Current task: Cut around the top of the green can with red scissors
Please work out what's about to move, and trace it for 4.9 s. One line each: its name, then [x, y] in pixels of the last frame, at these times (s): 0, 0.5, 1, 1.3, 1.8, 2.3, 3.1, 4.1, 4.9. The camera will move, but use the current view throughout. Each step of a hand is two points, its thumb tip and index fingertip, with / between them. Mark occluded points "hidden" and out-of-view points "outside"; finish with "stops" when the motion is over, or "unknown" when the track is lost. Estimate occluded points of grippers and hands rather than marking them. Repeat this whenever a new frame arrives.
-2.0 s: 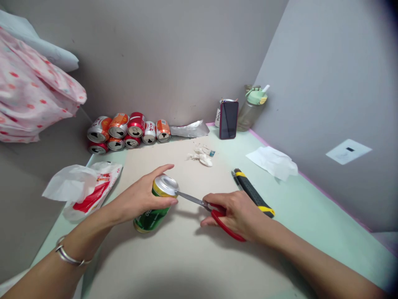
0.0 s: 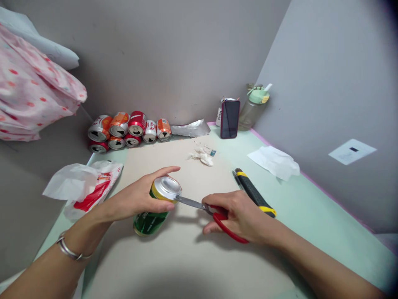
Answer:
green drink can: [157, 206] [159, 200] [159, 201] [161, 196] [160, 207] [160, 204] [161, 199] [166, 182] [161, 201]
left hand: [176, 204]/[180, 169] [179, 198]/[176, 164] [181, 197]/[176, 162] [180, 197]/[174, 159] [180, 208]/[183, 169] [178, 206]/[181, 167] [182, 195]/[175, 160] [178, 187]/[168, 153] [180, 200]/[177, 164]
right hand: [200, 233]/[209, 216] [199, 226]/[212, 217] [202, 224]/[211, 210] [202, 225]/[210, 208] [201, 236]/[211, 219] [203, 235]/[211, 216] [202, 223]/[212, 211] [202, 215]/[210, 204] [201, 227]/[212, 217]

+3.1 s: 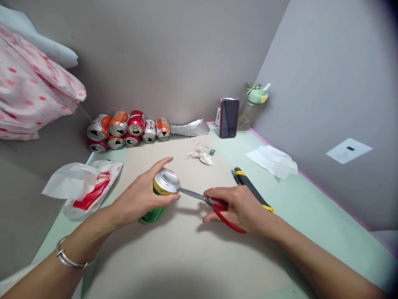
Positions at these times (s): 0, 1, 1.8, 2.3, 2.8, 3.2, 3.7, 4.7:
green drink can: [160, 197] [165, 181] [160, 199] [165, 180] [156, 209] [160, 193] [158, 196] [162, 207]
left hand: [181, 193]/[174, 159] [177, 186]/[167, 152] [179, 198]/[177, 163] [176, 185]/[167, 150] [177, 203]/[181, 173] [178, 191]/[175, 161] [179, 193]/[175, 158] [184, 199]/[181, 167]
right hand: [201, 221]/[211, 209] [201, 212]/[209, 202] [200, 225]/[211, 215] [199, 212]/[210, 205] [202, 212]/[209, 202] [202, 216]/[208, 199] [202, 223]/[209, 205] [200, 223]/[208, 207]

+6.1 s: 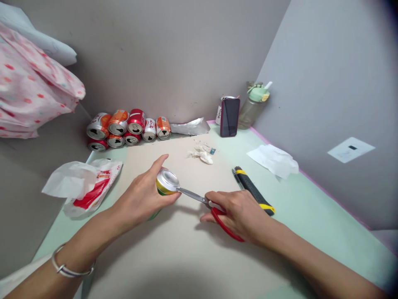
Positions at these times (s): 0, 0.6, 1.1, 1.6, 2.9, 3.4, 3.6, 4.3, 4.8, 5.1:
green drink can: [165, 185] [157, 207] [157, 204] [162, 192] [162, 194] [168, 182] [160, 180] [157, 197] [155, 193] [156, 194]
red-handled scissors: [212, 207] [213, 211] [214, 210] [214, 205] [215, 202] [221, 206] [222, 197] [217, 191] [214, 184] [216, 187]
left hand: [180, 191]/[169, 155] [170, 212]/[183, 171] [176, 204]/[182, 170] [181, 192]/[176, 162] [182, 186]/[174, 159] [177, 185]/[176, 157] [176, 178]/[161, 145] [173, 187]/[174, 159] [166, 173]/[170, 155] [167, 178]/[172, 158]
right hand: [200, 218]/[212, 211] [202, 238]/[210, 218] [200, 229]/[212, 218] [202, 219]/[212, 209] [201, 214]/[213, 211] [211, 214]/[214, 221] [208, 206]/[213, 210] [218, 195]/[211, 181] [215, 190]/[211, 180] [216, 190]/[212, 180]

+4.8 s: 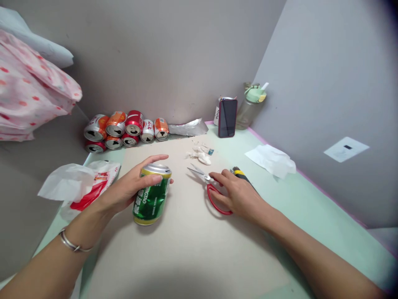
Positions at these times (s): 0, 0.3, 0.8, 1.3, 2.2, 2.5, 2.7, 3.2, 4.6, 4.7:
green drink can: [152, 194] [153, 196] [153, 201] [150, 203] [162, 186] [155, 196] [159, 191] [155, 198] [163, 185] [166, 181]
red-handled scissors: [212, 184] [214, 188] [214, 177] [212, 210] [211, 203] [209, 202] [210, 201] [214, 203] stops
left hand: [164, 175]/[168, 157] [165, 180]/[169, 159] [166, 190]/[174, 162] [162, 202]/[174, 161] [174, 189]/[169, 157] [176, 191]/[169, 155] [177, 187]/[170, 155] [166, 185]/[169, 155] [174, 188]/[169, 159] [173, 186]/[167, 155]
right hand: [213, 190]/[209, 181] [214, 191]/[210, 181] [212, 182]/[209, 176] [199, 229]/[207, 216] [197, 212]/[210, 210] [195, 218]/[206, 206] [196, 218]/[207, 206] [198, 224]/[206, 205] [197, 215]/[210, 211] [197, 213]/[209, 209]

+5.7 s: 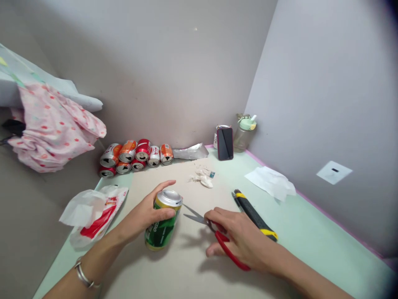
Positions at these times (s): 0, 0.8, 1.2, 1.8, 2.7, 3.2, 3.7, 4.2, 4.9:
green drink can: [164, 220] [164, 226] [163, 228] [170, 204] [165, 230] [168, 220] [171, 212] [172, 216] [169, 206]
red-handled scissors: [216, 229] [216, 237] [215, 236] [215, 227] [215, 237] [214, 234] [214, 230] [215, 228] [226, 244]
left hand: [176, 208]/[173, 181] [180, 234]/[181, 190] [180, 227]/[182, 206] [178, 208]/[172, 189] [179, 235]/[183, 205] [182, 228]/[182, 205] [181, 225]/[180, 199] [181, 229]/[181, 198] [185, 225]/[174, 189]
right hand: [201, 250]/[210, 231] [202, 260]/[218, 246] [202, 252]/[216, 242] [202, 237]/[213, 232] [204, 264]/[212, 241] [203, 260]/[209, 239] [202, 245]/[208, 227] [203, 236]/[209, 224] [227, 236]/[217, 265]

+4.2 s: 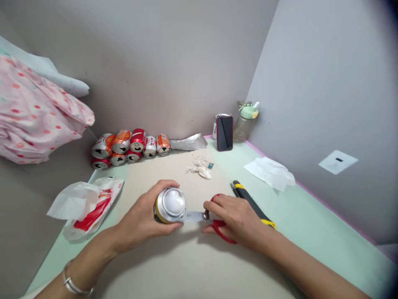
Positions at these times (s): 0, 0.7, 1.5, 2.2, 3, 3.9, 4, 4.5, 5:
green drink can: [169, 206] [165, 197] [169, 205] [168, 198] [167, 196] [161, 206] [157, 210] [160, 214] [158, 216]
red-handled scissors: [213, 218] [226, 234] [227, 235] [218, 230] [213, 234] [223, 223] [222, 222] [217, 225] [217, 225]
left hand: [178, 219]/[179, 188] [183, 215]/[171, 179] [179, 216]/[177, 185] [179, 208]/[173, 183] [179, 208]/[174, 180] [178, 200]/[171, 183] [177, 198]/[170, 182] [177, 212]/[175, 184] [174, 217]/[176, 186]
right hand: [202, 225]/[208, 213] [227, 227]/[216, 254] [227, 216]/[215, 261] [204, 238]/[212, 242] [195, 251]/[210, 237] [206, 232]/[221, 234] [204, 231]/[218, 229] [201, 244]/[217, 232] [202, 247]/[221, 234]

